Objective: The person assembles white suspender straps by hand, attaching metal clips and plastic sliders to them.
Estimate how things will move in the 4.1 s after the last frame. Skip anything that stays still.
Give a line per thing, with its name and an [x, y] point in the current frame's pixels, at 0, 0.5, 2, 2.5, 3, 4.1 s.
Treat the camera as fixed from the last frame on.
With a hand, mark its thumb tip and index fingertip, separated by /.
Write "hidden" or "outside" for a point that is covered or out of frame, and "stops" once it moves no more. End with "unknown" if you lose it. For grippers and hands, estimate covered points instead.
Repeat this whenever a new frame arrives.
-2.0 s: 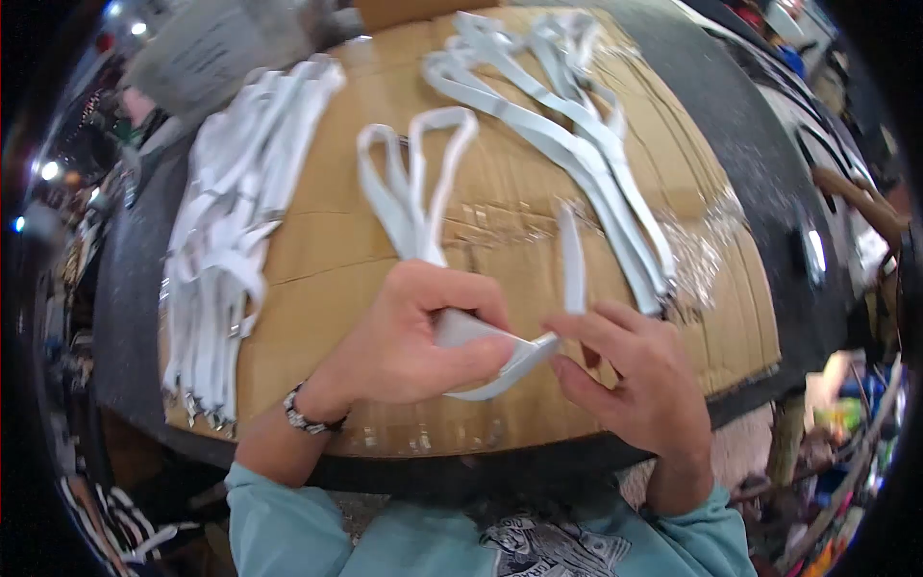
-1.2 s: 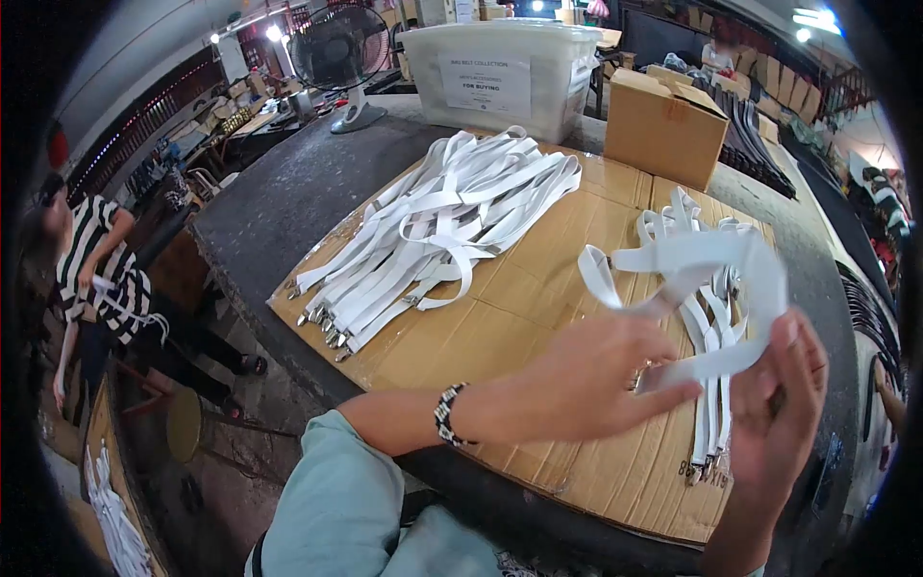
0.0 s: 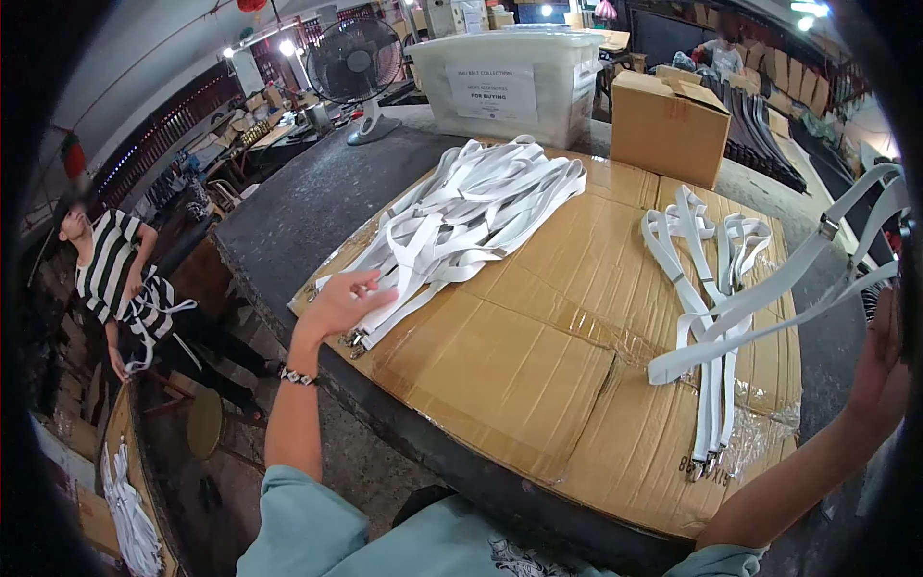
white suspenders with metal clips: [810, 252] [843, 277] [834, 296] [827, 309] [834, 309] [842, 279]
left hand: [389, 295]/[376, 288] [385, 234]/[408, 214] [398, 250]/[393, 229] [427, 244]/[426, 226] [395, 188]/[390, 168] [445, 214]/[448, 193]

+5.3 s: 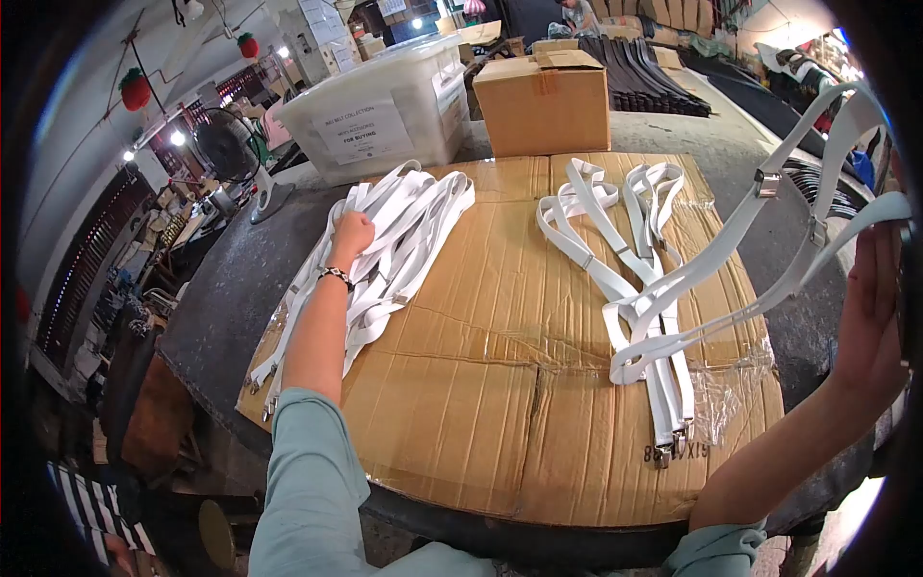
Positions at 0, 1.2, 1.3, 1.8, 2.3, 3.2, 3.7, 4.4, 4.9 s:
white suspenders with metal clips: [753, 209] [749, 210] [748, 209] [744, 207] [703, 195] [689, 226] [539, 148] [313, 97] [280, 107]
left hand: [368, 227]/[369, 226] [361, 233]/[357, 233] [363, 232]/[360, 233] [379, 238]/[384, 230] [412, 171]/[406, 172] unknown

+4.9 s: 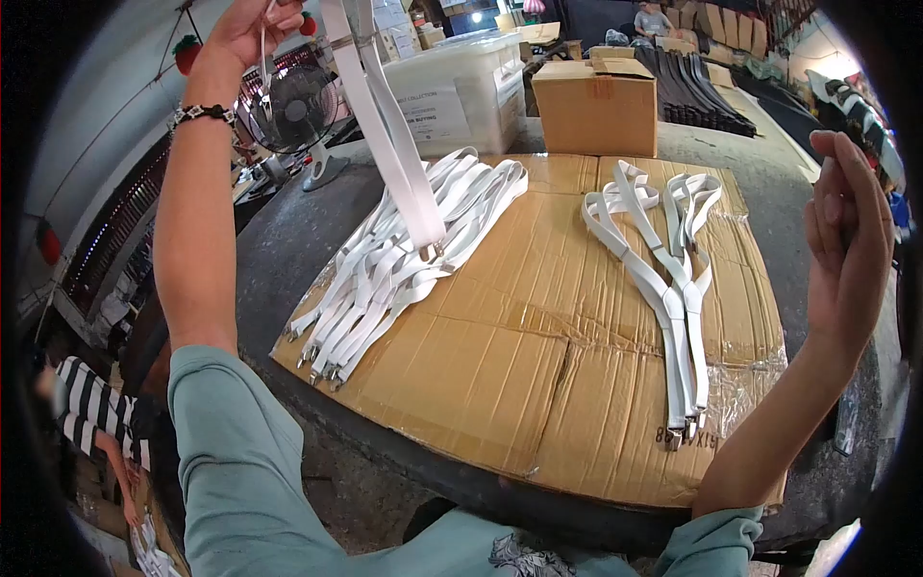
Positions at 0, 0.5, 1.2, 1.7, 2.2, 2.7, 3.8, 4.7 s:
white suspenders with metal clips: [361, 79] [407, 50] [401, 190] [397, 227] [377, 249] [380, 247] hidden hidden
left hand: outside outside [332, 191]/[335, 204] [322, 278]/[324, 288] [310, 309]/[316, 313] [309, 303]/[311, 295] [465, 250]/[466, 228] [685, 279]/[677, 274]
right hand: [847, 155]/[811, 127] [824, 156]/[799, 147] [838, 175]/[818, 156] [850, 184]/[831, 160] [843, 184]/[832, 160] [834, 145]/[817, 154] unknown

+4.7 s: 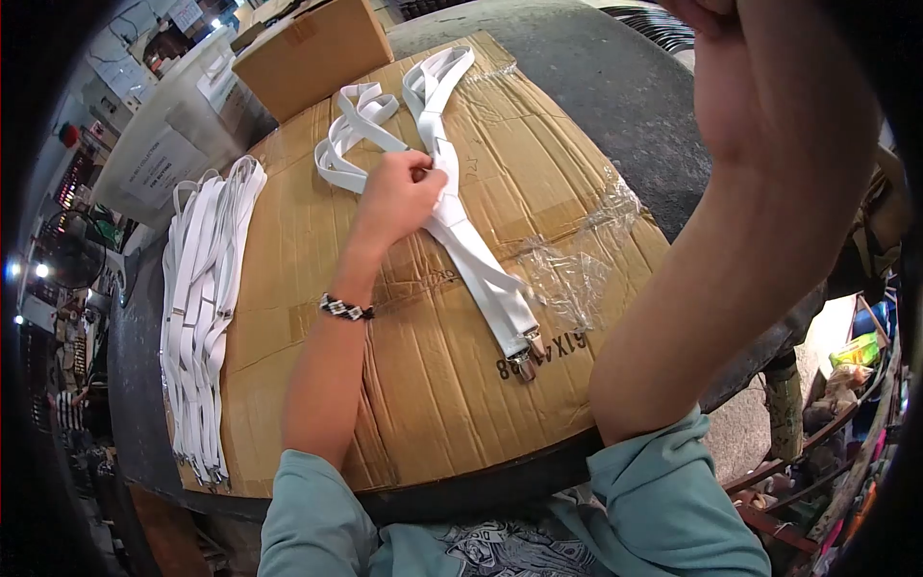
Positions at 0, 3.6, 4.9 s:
white suspenders with metal clips: [437, 162] hidden [343, 341]

